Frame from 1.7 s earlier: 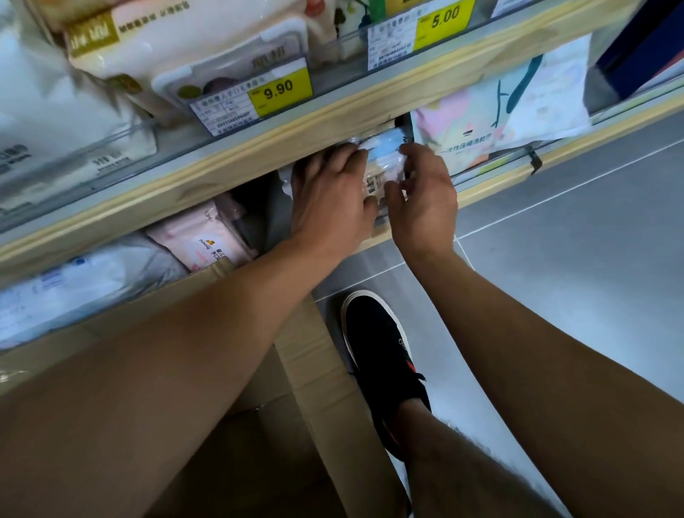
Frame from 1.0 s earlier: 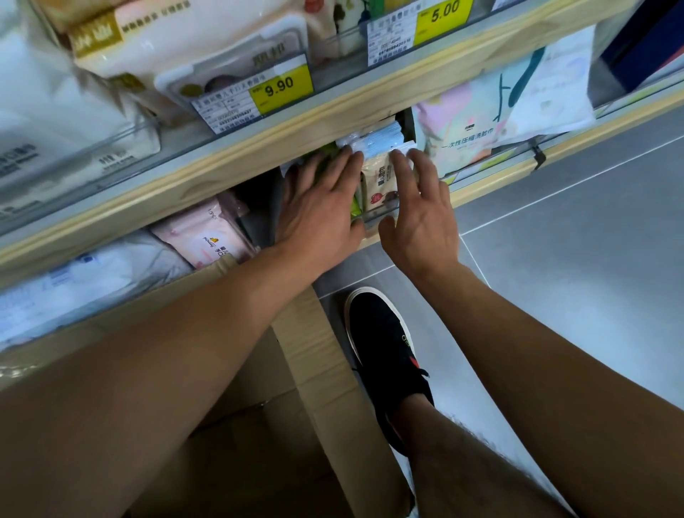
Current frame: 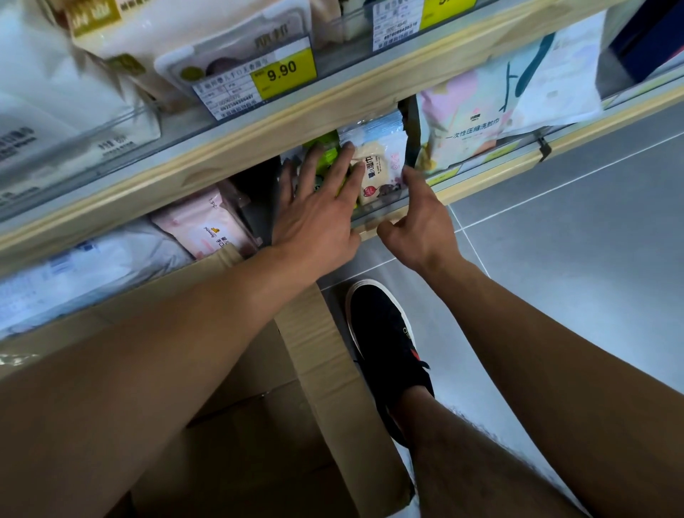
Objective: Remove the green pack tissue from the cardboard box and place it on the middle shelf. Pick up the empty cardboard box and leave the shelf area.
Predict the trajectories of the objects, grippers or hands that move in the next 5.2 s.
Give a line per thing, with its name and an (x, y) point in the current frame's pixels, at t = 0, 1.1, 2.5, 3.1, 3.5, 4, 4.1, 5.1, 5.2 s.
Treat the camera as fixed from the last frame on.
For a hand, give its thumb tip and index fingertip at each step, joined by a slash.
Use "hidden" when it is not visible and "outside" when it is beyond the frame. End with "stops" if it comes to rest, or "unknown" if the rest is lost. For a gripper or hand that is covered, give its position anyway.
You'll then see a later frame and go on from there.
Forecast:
green and cream tissue multipack: (356, 166) (344, 169) stops
open brown cardboard box: (212, 427) (212, 427) (212, 427) (212, 427) (212, 427) (212, 427) (212, 427) (177, 470) (160, 485)
left hand: (357, 230)/(359, 158) (344, 255)/(329, 179) (343, 237)/(336, 177) (273, 372)/(245, 267) outside/(66, 516) outside outside outside outside
right hand: (377, 223)/(400, 169) (373, 229)/(374, 163) (376, 233)/(378, 165) (340, 372)/(333, 272) outside/(217, 477) outside/(212, 450) (192, 515)/(216, 423) (250, 485)/(257, 414) (244, 500)/(237, 417)

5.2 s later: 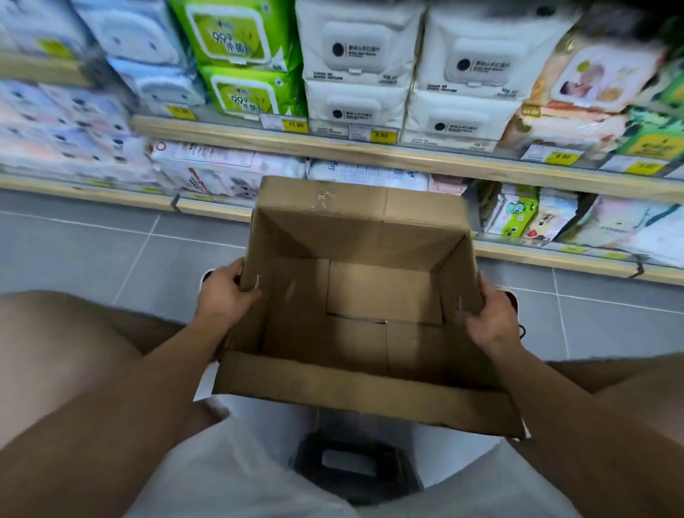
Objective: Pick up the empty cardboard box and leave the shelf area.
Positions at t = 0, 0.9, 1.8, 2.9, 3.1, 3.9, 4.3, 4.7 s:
open brown cardboard box: (361, 304) (336, 248) hidden hidden hidden hidden hidden hidden
left hand: (264, 288)/(255, 268) (177, 211)/(169, 166) unknown
right hand: (456, 309)/(471, 273) (481, 225)/(490, 165) unknown

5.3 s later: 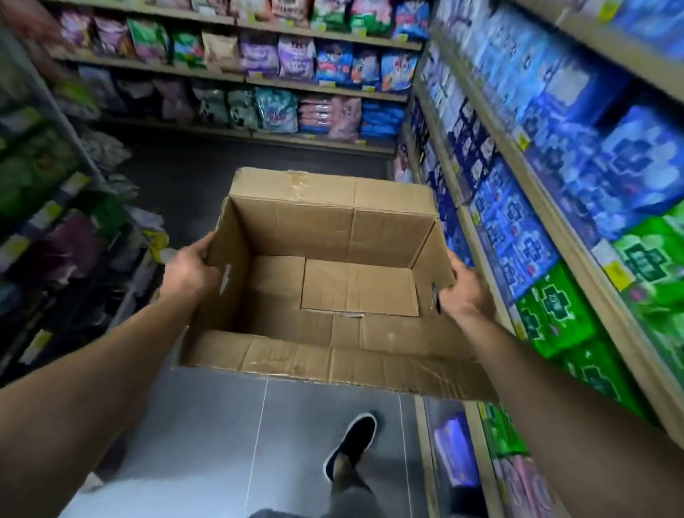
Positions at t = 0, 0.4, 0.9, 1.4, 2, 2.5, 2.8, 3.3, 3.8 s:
open brown cardboard box: (335, 286) (357, 190) (339, 122) (344, 89) (355, 67) (352, 67) (357, 86) (355, 128) (353, 150)
left hand: (215, 266)/(212, 228) (278, 171)/(271, 147) (280, 106)/(278, 90) (296, 74)/(295, 63) (313, 58)/(310, 47) (317, 59)/(315, 54) (322, 81)/(322, 75) (324, 124)/(325, 120) (326, 147)/(326, 142)
right hand: (450, 287)/(452, 244) (438, 198)/(444, 164) (396, 123)/(400, 108) (394, 94)/(396, 75) (396, 67)/(397, 53) (387, 67)/(389, 60) (385, 87)/(388, 82) (381, 131)/(383, 126) (378, 153)/(380, 148)

